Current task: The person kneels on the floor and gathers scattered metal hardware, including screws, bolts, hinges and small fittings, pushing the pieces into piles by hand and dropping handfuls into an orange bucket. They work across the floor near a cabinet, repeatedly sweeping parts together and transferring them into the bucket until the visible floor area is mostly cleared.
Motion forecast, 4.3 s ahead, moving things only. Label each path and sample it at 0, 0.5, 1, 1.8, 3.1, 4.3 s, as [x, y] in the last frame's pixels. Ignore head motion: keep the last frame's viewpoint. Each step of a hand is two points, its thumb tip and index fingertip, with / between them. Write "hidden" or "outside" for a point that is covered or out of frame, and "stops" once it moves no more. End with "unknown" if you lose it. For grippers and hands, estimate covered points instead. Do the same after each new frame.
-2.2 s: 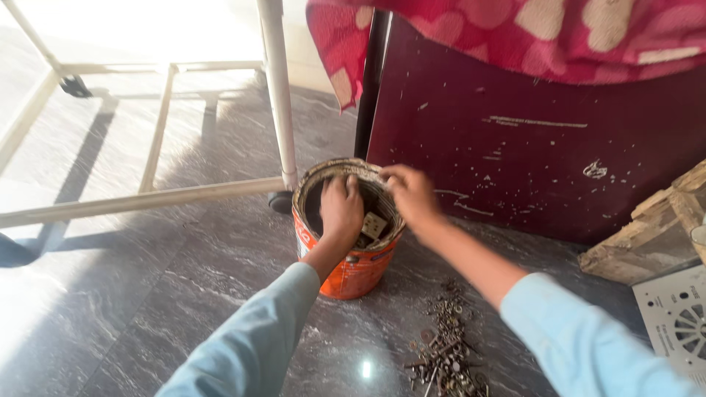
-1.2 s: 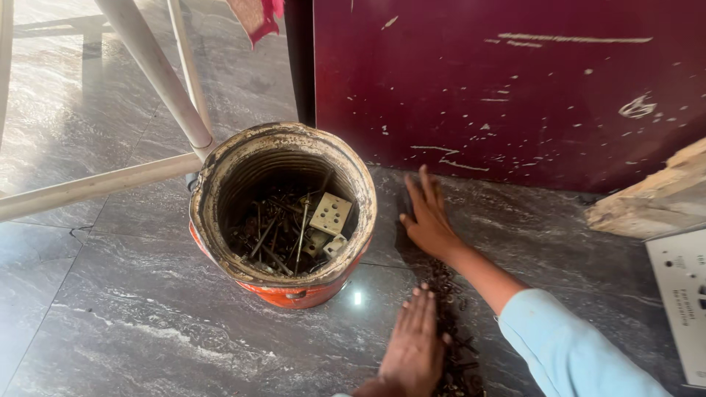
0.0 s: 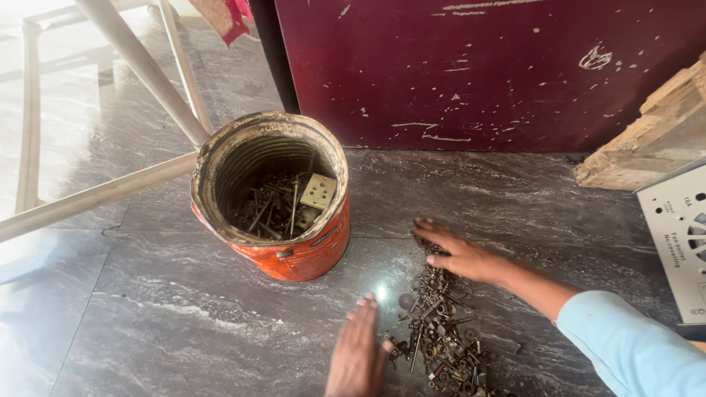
pile of metal screws, bolts and small fittings: [443, 325] [449, 342] [458, 358] outside [516, 384] [524, 359]
left hand: [389, 334]/[368, 299] [419, 276]/[405, 239] [433, 282]/[425, 255] [453, 346]/[445, 316] [498, 335]/[486, 298] [484, 359]/[463, 305]
right hand: [424, 259]/[414, 229] [527, 312]/[524, 277] outside outside [529, 369]/[548, 347] outside/[548, 384]

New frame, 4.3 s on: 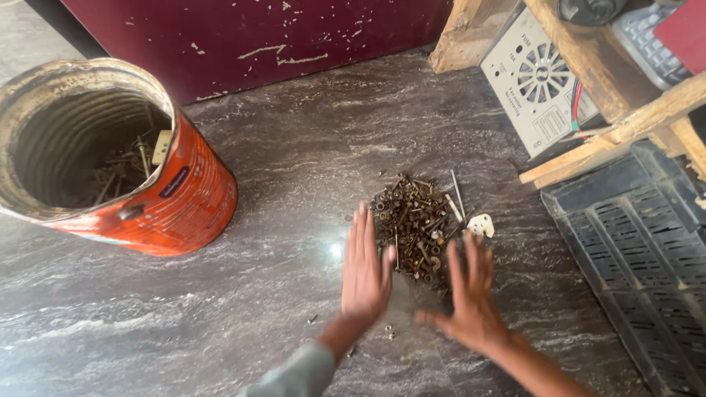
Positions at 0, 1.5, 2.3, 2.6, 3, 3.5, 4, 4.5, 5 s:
pile of metal screws, bolts and small fittings: [415, 226] [414, 210] [411, 208] [406, 197] [401, 196] [373, 154] [111, 68] [143, 144] [386, 191]
left hand: [394, 245]/[367, 210] [376, 232]/[345, 204] [392, 191]/[385, 177] [390, 174]/[384, 160] [384, 175]/[383, 159] [353, 121]/[356, 103] [40, 7]/outside [74, 91]/[94, 112] [318, 68]/[304, 31]
right hand: [416, 319]/[448, 243] [375, 245]/[374, 207] [421, 206]/[430, 187] [409, 186]/[410, 171] [398, 179]/[397, 167] [372, 132]/[367, 117] [73, 14]/outside [128, 147]/[138, 139] [327, 129]/[306, 84]

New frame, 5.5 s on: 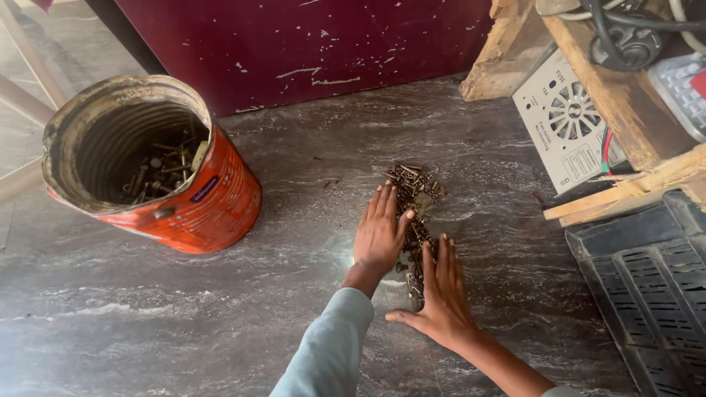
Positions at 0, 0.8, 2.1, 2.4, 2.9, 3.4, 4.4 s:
pile of metal screws, bolts and small fittings: [415, 226] [406, 191] [406, 202] [416, 202] [417, 186] [131, 64] [413, 206]
left hand: [410, 209]/[388, 183] [394, 190]/[372, 169] [391, 173]/[396, 164] [400, 176]/[402, 163] [397, 146]/[399, 127] [82, 23]/[96, 3] [378, 208]/[359, 188]
right hand: [388, 317]/[429, 242] [395, 220]/[437, 169] [397, 206]/[406, 170] [412, 181]/[407, 173] [413, 146]/[407, 139] [62, 2]/outside [379, 263]/[414, 214]

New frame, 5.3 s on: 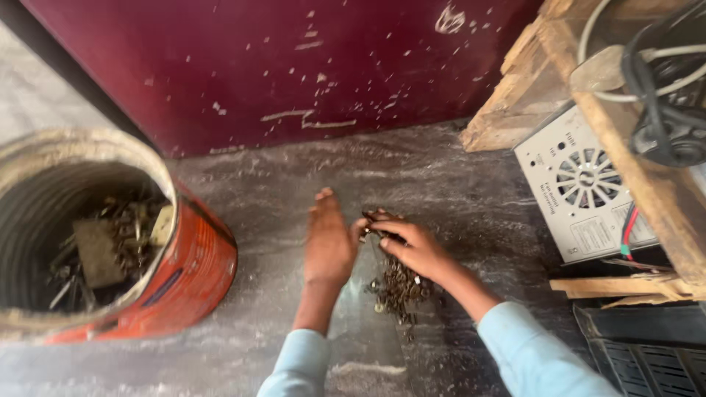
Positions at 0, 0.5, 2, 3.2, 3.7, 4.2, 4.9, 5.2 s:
pile of metal screws, bolts and small fittings: [397, 273] [405, 266] [401, 276] [397, 271] [392, 260] [379, 253] [392, 248] [338, 160]
left hand: [358, 213]/[323, 187] [395, 233]/[383, 211] [407, 243]/[396, 219] [387, 207]/[386, 205] [413, 227]/[409, 218] [374, 220]/[388, 219] [374, 234]/[384, 226] [314, 140]/[324, 138]
right hand: [381, 243]/[371, 224] [446, 295]/[477, 272] [475, 263]/[516, 248] [370, 319]/[433, 265] [361, 277]/[421, 231] [365, 270]/[386, 244] [384, 247]/[385, 232] [322, 159]/[316, 152]

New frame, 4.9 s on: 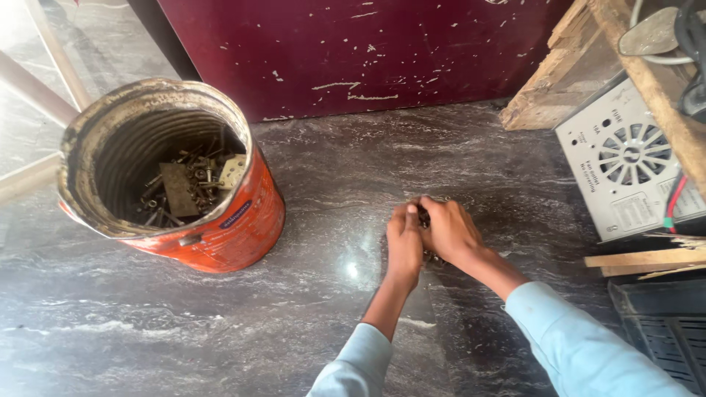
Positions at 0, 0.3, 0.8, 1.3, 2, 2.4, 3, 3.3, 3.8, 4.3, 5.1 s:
pile of metal screws, bolts and small fittings: [425, 226] [383, 129] [186, 161] [431, 240] [428, 257] [427, 246] [415, 235] [414, 248] [414, 242] [321, 162] [395, 224]
left hand: [410, 207]/[419, 201] [366, 103]/[373, 104] [161, 117]/[170, 137] [368, 180]/[352, 149] [428, 218]/[419, 198] [427, 217]/[429, 219] [416, 213]/[402, 188] [415, 215]/[400, 192] [409, 213]/[414, 210] [299, 142]/[300, 113] [376, 252]/[354, 213]
right hand: [418, 221]/[420, 208] [370, 124]/[364, 119] [167, 186]/[163, 136] [404, 183]/[436, 146] [420, 305]/[429, 232] [406, 302]/[407, 268] [399, 248]/[409, 205] [404, 245]/[410, 231] [416, 241]/[420, 248] [297, 140]/[294, 111] [374, 214]/[411, 160]

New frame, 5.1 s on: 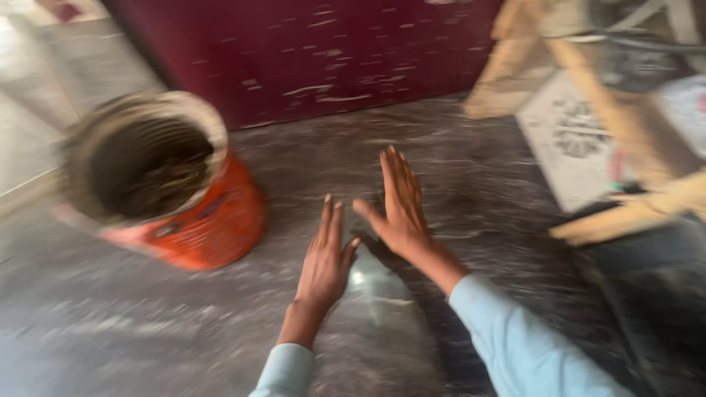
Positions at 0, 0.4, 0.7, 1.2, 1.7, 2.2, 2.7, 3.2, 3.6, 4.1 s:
pile of metal screws, bolts and small fittings: [372, 213] [395, 229] [381, 229] [393, 237] [389, 231] [395, 210] [400, 213] [406, 217] [411, 219] [417, 230]
left hand: [358, 242]/[335, 208] [393, 227]/[378, 209] [377, 203]/[377, 200] [397, 229]/[383, 201] [383, 226]/[371, 210] [382, 236]/[371, 217] [390, 254]/[381, 234] [386, 246]/[379, 232] [361, 248]/[371, 212] [384, 236]/[376, 210]
right hand: [353, 206]/[385, 154] [366, 273]/[401, 216] [372, 244]/[382, 203] [383, 230]/[381, 208] [381, 225]/[392, 216] [390, 187]/[398, 202] [125, 89]/[159, 112] [223, 149]/[220, 107] [405, 255]/[403, 211] [419, 253]/[429, 198]

